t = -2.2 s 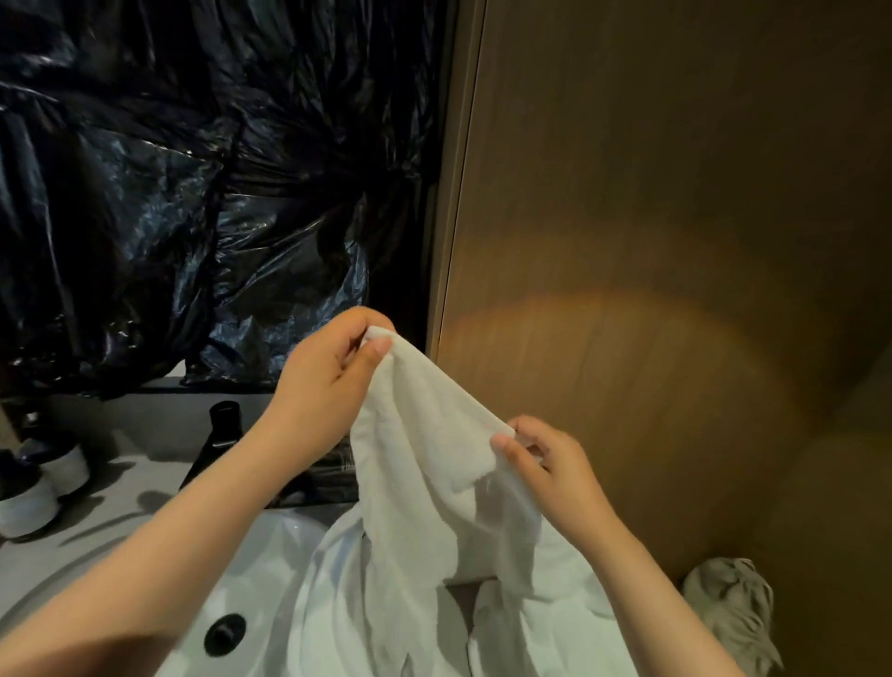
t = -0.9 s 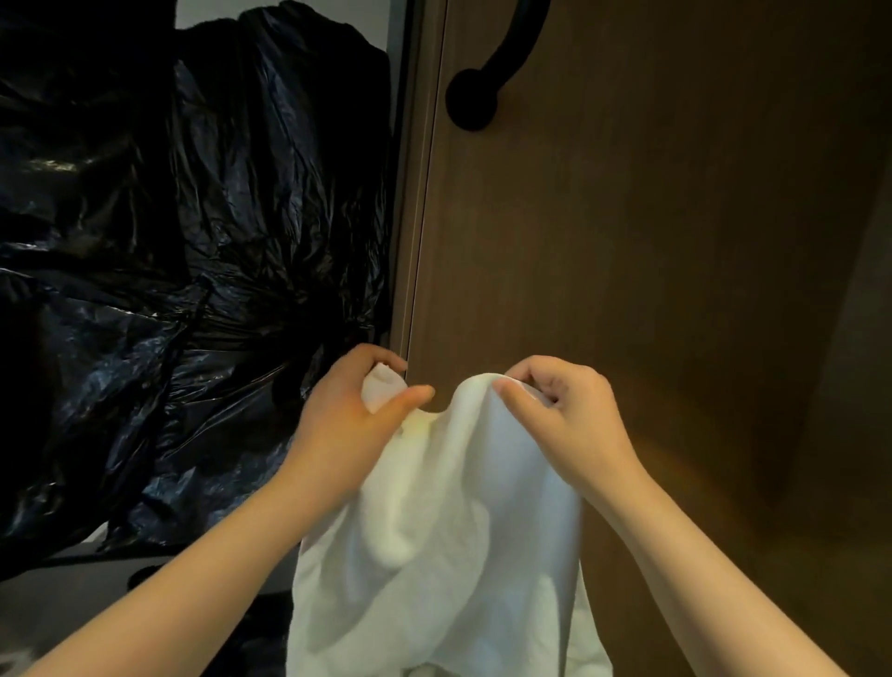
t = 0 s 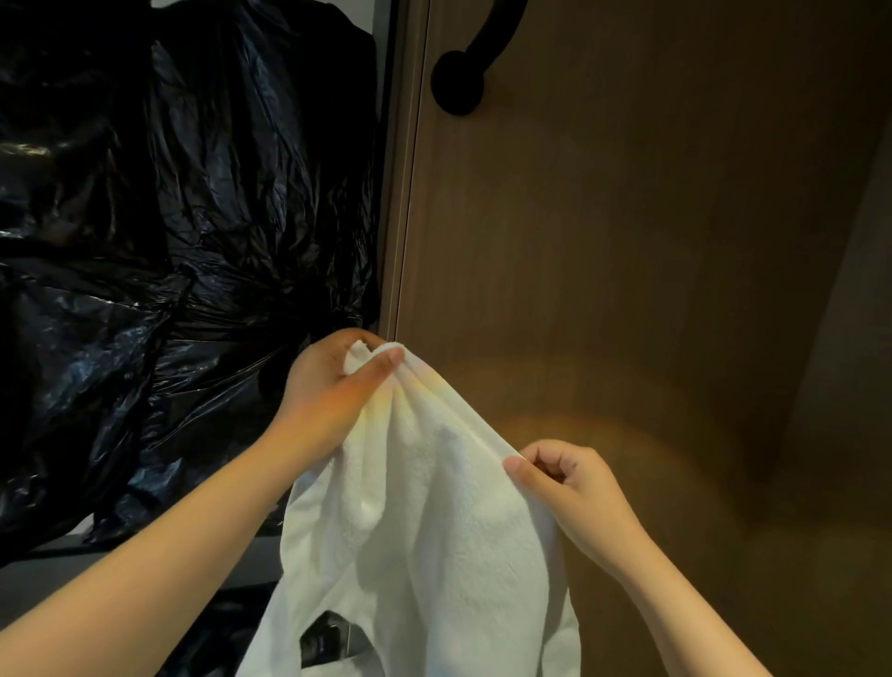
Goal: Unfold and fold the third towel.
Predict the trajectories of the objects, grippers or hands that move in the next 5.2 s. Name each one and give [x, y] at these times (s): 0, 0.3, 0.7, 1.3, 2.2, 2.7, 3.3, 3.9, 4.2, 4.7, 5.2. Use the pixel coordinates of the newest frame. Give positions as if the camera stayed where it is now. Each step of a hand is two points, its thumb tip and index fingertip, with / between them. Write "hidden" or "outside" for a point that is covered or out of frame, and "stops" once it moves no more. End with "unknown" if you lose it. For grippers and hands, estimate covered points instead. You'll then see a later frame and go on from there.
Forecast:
white hand towel: [432, 530] [439, 535] [426, 549] [437, 578] [413, 565] [406, 572] [447, 593] [425, 580] [444, 583] outside outside
left hand: [397, 342]/[394, 351] [361, 335]/[357, 342] [373, 383]/[365, 359] [446, 422]/[442, 436] [346, 360]/[343, 371] [342, 397]/[344, 380] [438, 446]/[437, 466] [406, 415]/[411, 428] [403, 410]/[411, 420] [410, 581]/[407, 562] outside/[335, 665]
right hand: [504, 458]/[511, 491] [536, 459]/[540, 482] [521, 410]/[516, 432] [484, 420]/[490, 443] [539, 461]/[548, 472] [516, 439]/[516, 451] [470, 443]/[477, 463] [526, 459]/[554, 491] [543, 444]/[540, 476] [545, 618]/[543, 619] outside

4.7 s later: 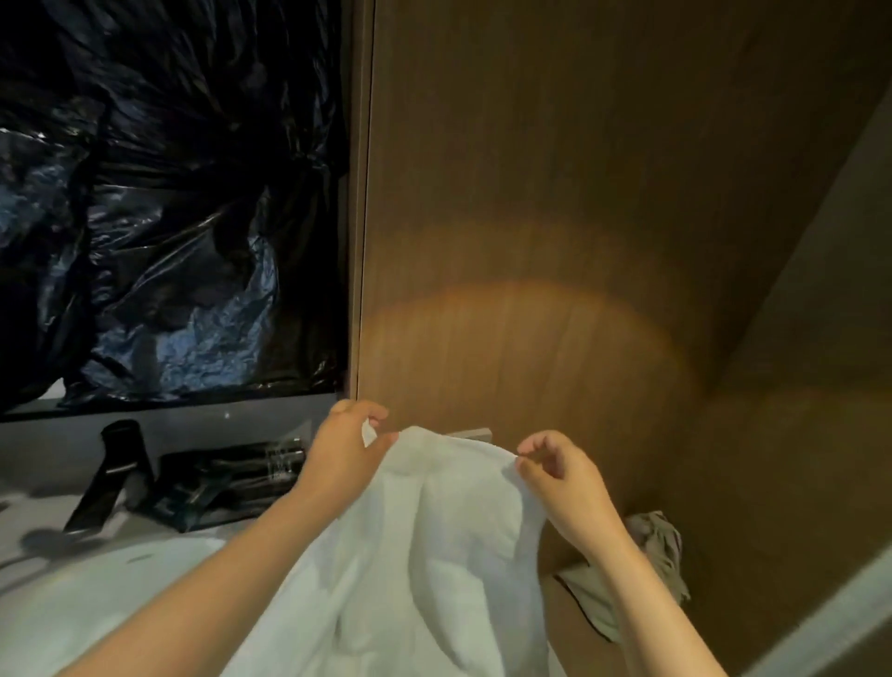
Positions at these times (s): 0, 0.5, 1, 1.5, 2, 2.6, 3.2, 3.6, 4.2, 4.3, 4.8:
white hand towel: [425, 558] [401, 601] [363, 622] [365, 637] [365, 628] [326, 498] [348, 495] [402, 426] [436, 335] [436, 348] [400, 501]
left hand: [392, 431]/[388, 416] [361, 542]/[323, 497] [348, 532]/[343, 518] [364, 538]/[375, 518] [361, 522]/[369, 499] [309, 266]/[339, 264] [282, 264]/[305, 259] [267, 203]/[288, 202] [243, 121]/[266, 116] [244, 124]/[270, 122] [382, 350]/[380, 339]
right hand: [519, 457]/[516, 458] [462, 529]/[447, 535] [400, 533]/[402, 540] [390, 531]/[389, 537] [395, 517]/[393, 530] [419, 388]/[418, 412] [476, 462]/[498, 498] [554, 326]/[561, 347] [594, 192]/[592, 206] [594, 199]/[596, 214] [519, 421]/[519, 403]

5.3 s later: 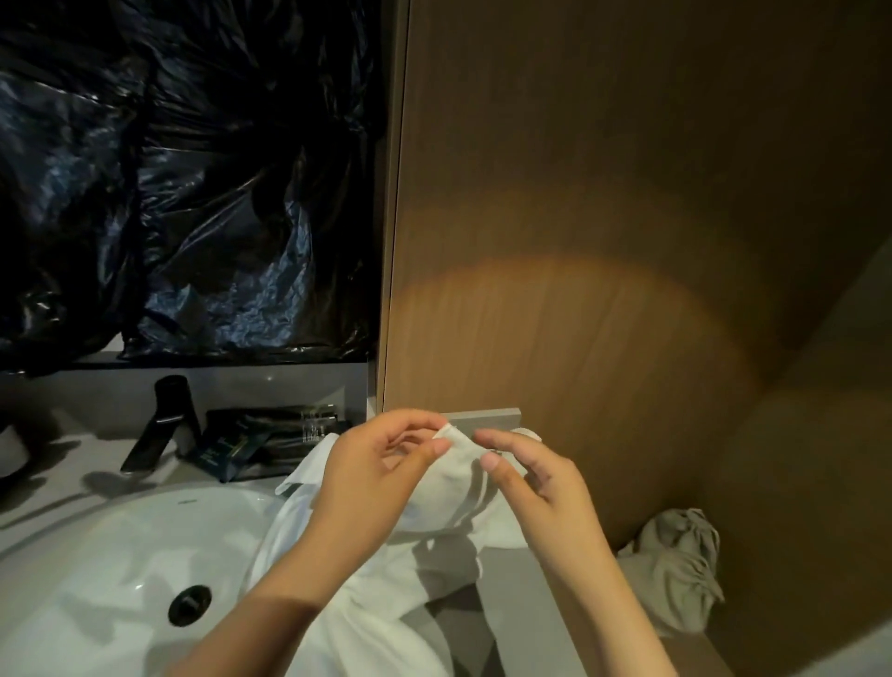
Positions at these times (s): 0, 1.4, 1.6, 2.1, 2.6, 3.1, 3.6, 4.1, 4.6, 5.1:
white hand towel: [439, 503] [485, 466] [527, 466] [530, 460] [527, 452] [500, 414] [490, 418] [424, 494] [403, 538] [404, 543]
left hand: [446, 442]/[451, 429] [430, 404]/[430, 405] [436, 410]/[434, 420] [452, 451]/[433, 465] [382, 425]/[356, 455] [339, 278]/[339, 287] [351, 255]/[341, 259] [461, 377]/[450, 372] [433, 457]/[424, 442] [421, 476]/[411, 470]
right hand: [483, 451]/[470, 431] [560, 283]/[551, 294] [573, 240]/[568, 249] [598, 216]/[597, 232] [643, 222]/[638, 243] [699, 228]/[681, 251] [702, 288]/[682, 311] [561, 368]/[559, 352] [458, 447]/[441, 426] [468, 440]/[445, 453]

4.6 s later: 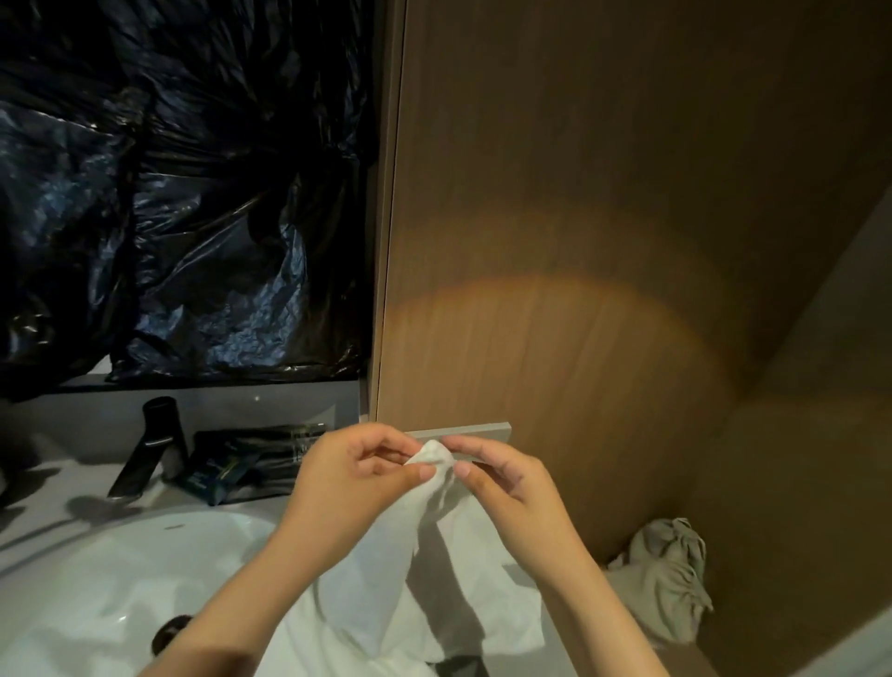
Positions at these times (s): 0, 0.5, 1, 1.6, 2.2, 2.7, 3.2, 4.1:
white hand towel: [404, 551] [405, 557] [438, 559] [533, 501] [522, 421] [513, 408] [477, 458] [473, 536]
left hand: [432, 471]/[422, 457] [420, 490]/[411, 484] [450, 489]/[450, 490] [441, 499]/[442, 506] [355, 313]/[358, 320] [356, 237]/[360, 238] [368, 312]/[364, 318] [437, 400]/[439, 403]
right hand: [455, 460]/[438, 440] [465, 453]/[443, 466] [497, 416]/[475, 433] [631, 257]/[607, 272] [702, 261]/[683, 264] [765, 270]/[737, 263] [669, 361]/[658, 361] [554, 419]/[542, 411]

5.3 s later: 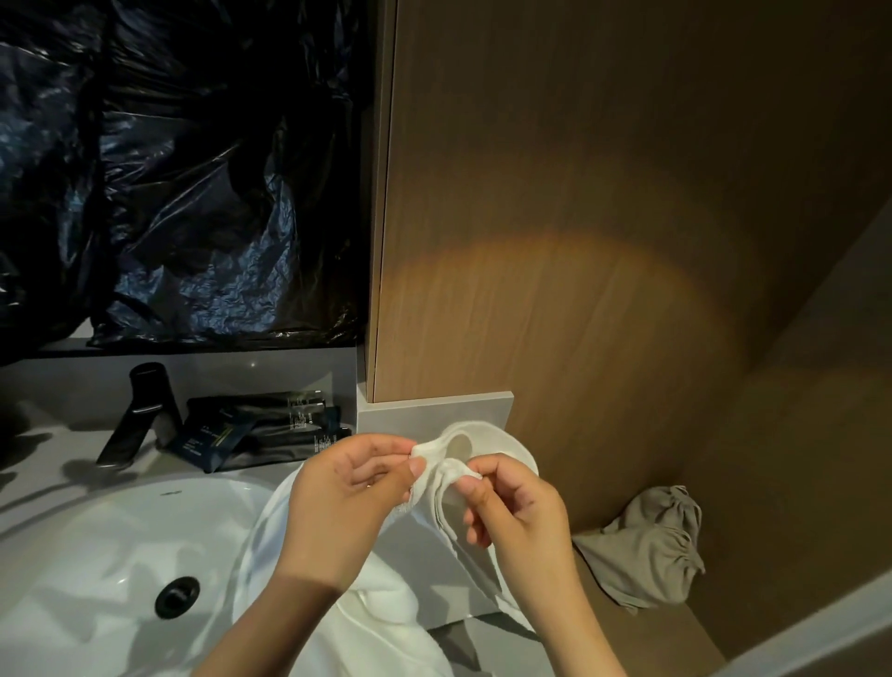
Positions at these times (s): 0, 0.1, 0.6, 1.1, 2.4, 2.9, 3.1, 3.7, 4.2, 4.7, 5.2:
white hand towel: [460, 516] [465, 524] [465, 549] [453, 552] [462, 527] [520, 466] [533, 428] [490, 443] [503, 455] [525, 425] [479, 453]
left hand: [420, 465]/[418, 451] [425, 459]/[423, 446] [436, 476]/[432, 439] [400, 468]/[406, 432] [386, 404]/[389, 373] [451, 333]/[451, 307] [472, 292]/[470, 275] [533, 280]/[531, 265] [519, 289]/[505, 256] [466, 376]/[463, 379] [396, 423]/[392, 446]
right hand: [462, 475]/[455, 488] [460, 469]/[453, 482] [454, 460]/[447, 475] [528, 499]/[517, 492] [565, 475]/[544, 467] [639, 363]/[636, 361] [683, 317]/[675, 318] [625, 331]/[637, 269] [581, 277]/[548, 297] [591, 236]/[568, 263] [581, 242]/[564, 270]

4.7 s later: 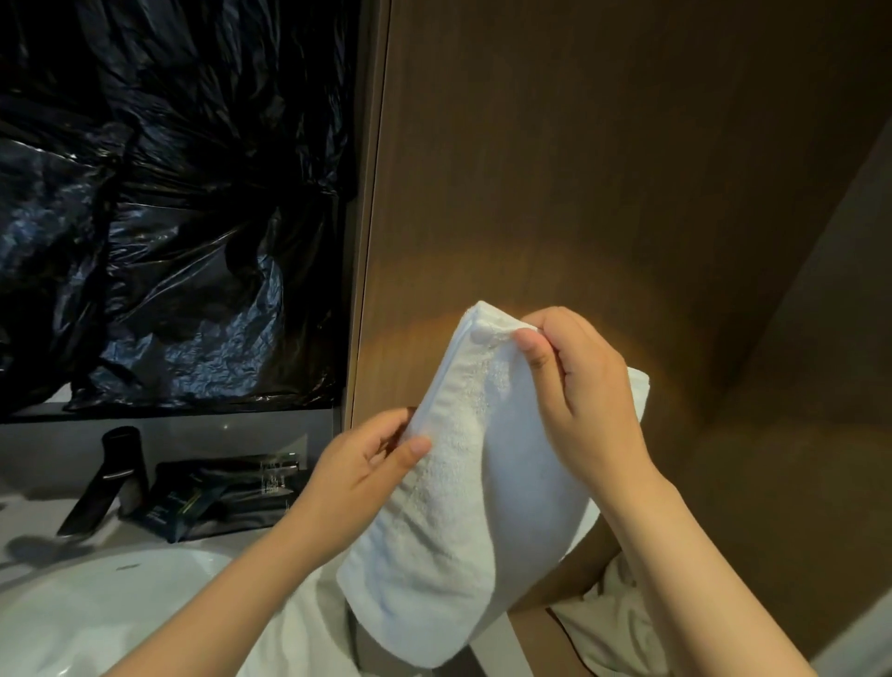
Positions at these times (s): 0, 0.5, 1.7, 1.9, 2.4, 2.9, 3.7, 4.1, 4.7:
white hand towel: [481, 482] [443, 509] outside outside outside outside outside outside outside
left hand: [430, 438]/[430, 440] [369, 483]/[364, 505] [238, 639]/[229, 651] [197, 667]/outside [184, 653]/outside [165, 648]/outside outside outside outside
right hand: [526, 325]/[512, 343] [525, 325]/[514, 346] [430, 629]/[438, 604] [345, 658]/[347, 626] [325, 669]/[332, 636] outside/[234, 665] outside outside/[197, 641] [230, 667]/[228, 638]

